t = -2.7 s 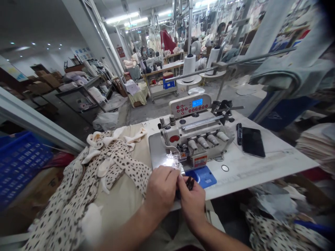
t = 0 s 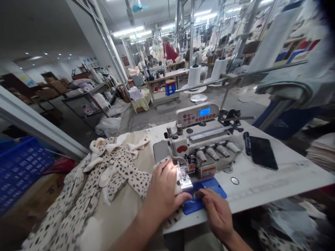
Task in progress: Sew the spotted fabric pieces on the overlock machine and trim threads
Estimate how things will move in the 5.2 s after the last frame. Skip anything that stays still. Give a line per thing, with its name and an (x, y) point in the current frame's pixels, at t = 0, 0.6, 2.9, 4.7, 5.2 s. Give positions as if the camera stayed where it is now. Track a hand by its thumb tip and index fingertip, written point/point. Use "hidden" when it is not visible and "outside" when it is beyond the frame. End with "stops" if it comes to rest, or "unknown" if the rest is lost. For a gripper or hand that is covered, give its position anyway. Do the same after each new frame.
black thread snips: (198, 195) (196, 203) outside outside (240, 236)
long spotted fabric strip: (144, 184) (173, 202) outside hidden (178, 225)
left hand: (189, 195)/(178, 169) (170, 190)/(174, 179) (29, 199)/(47, 185) unknown
right hand: (205, 197)/(197, 193) (186, 198)/(185, 191) outside/(114, 224) outside (224, 250)/(225, 243)

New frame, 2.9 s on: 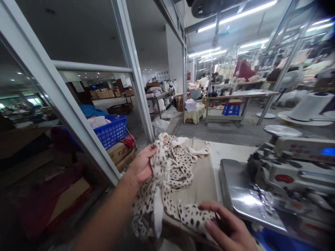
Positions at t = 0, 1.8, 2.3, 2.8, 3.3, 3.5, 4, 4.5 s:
black thread snips: (224, 227) hidden outside outside outside outside outside outside
long spotted fabric strip: (181, 208) hidden (284, 245) outside outside (275, 242) outside (229, 222)

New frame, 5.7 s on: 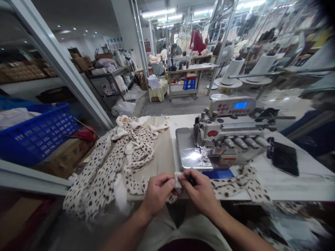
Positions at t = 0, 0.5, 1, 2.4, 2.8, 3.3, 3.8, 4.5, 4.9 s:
black thread snips: (191, 180) hidden hidden (198, 174) (209, 169) (212, 173) (212, 171) (209, 171) (218, 172)
long spotted fabric strip: (175, 188) (179, 182) (168, 173) (185, 177) (186, 179) (190, 179) (186, 179) (188, 178) (196, 176)
left hand: (178, 180)/(180, 183) (147, 167)/(145, 166) (120, 150)/(119, 149) (185, 171)/(188, 167) (193, 167)/(189, 163) (196, 170)/(192, 168) (196, 164)/(190, 163) (195, 164)/(192, 164) (204, 167)/(199, 163)
right hand: (180, 176)/(183, 183) (210, 188)/(202, 178) (224, 188)/(217, 178) (188, 172)/(185, 173) (196, 166)/(200, 168) (199, 170)/(201, 173) (197, 169)/(199, 170) (198, 168)/(200, 175) (205, 169)/(205, 173)

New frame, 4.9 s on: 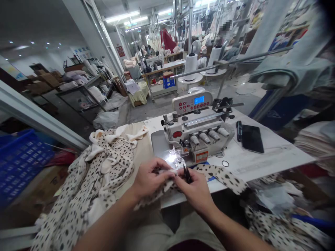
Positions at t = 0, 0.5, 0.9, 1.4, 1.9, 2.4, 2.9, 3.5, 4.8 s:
black thread snips: (187, 174) (195, 174) (202, 169) (191, 167) (188, 167) (187, 166) (185, 164) (194, 168) (202, 180)
long spotted fabric strip: (166, 185) (176, 179) (187, 180) (187, 181) (185, 182) (185, 182) (185, 180) (190, 178) (187, 172)
left hand: (173, 173)/(168, 169) (178, 163)/(175, 165) (182, 174)/(184, 171) (179, 173)/(184, 171) (180, 173)/(183, 172) (180, 173)/(183, 170) (182, 176)/(182, 165) (182, 176)/(181, 168) (187, 195)/(197, 186)
right hand: (174, 175)/(177, 178) (182, 168)/(185, 174) (194, 166)/(193, 172) (196, 167)/(197, 176) (193, 166)/(195, 175) (193, 166)/(195, 174) (190, 163)/(192, 170) (200, 173)/(197, 173) (192, 175)/(189, 179)

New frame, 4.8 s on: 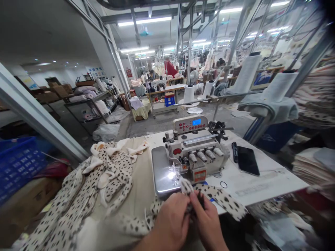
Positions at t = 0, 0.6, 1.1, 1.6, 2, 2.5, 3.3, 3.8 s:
black thread snips: (200, 199) (216, 202) (226, 236) (210, 226) (173, 197) (179, 199) (186, 202) (191, 199)
long spotted fabric strip: (186, 190) (186, 211) (165, 211) (151, 198) (150, 197) (173, 202) (172, 202) (180, 209)
left hand: (186, 215)/(195, 205) (175, 202)/(173, 195) (135, 153)/(140, 150) (152, 164)/(157, 160) (150, 152)/(154, 150) (165, 184)/(167, 184) (166, 188)/(166, 176) (176, 201)/(183, 189)
right hand: (191, 193)/(188, 198) (203, 198)/(200, 200) (215, 232)/(212, 241) (197, 226)/(193, 217) (158, 214)/(158, 199) unknown

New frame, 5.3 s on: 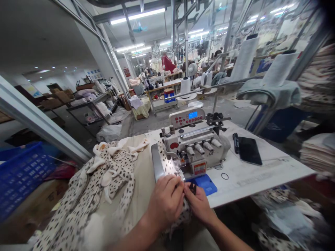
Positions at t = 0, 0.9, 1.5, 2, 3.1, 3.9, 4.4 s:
black thread snips: (193, 188) (193, 188) (191, 195) (192, 193) (196, 190) (192, 191) (191, 196)
long spotted fabric strip: (179, 202) (183, 206) (181, 193) (180, 195) (183, 201) (183, 210) (180, 206)
left hand: (182, 194)/(187, 184) (183, 194)/(186, 184) (177, 187)/(181, 180) (176, 180)/(177, 173) (154, 229)/(152, 213) outside outside
right hand: (184, 186)/(180, 191) (184, 186)/(180, 192) (181, 194)/(180, 200) (180, 193)/(178, 194) (185, 193)/(186, 196) (181, 195)/(181, 194) (181, 200)/(180, 196)

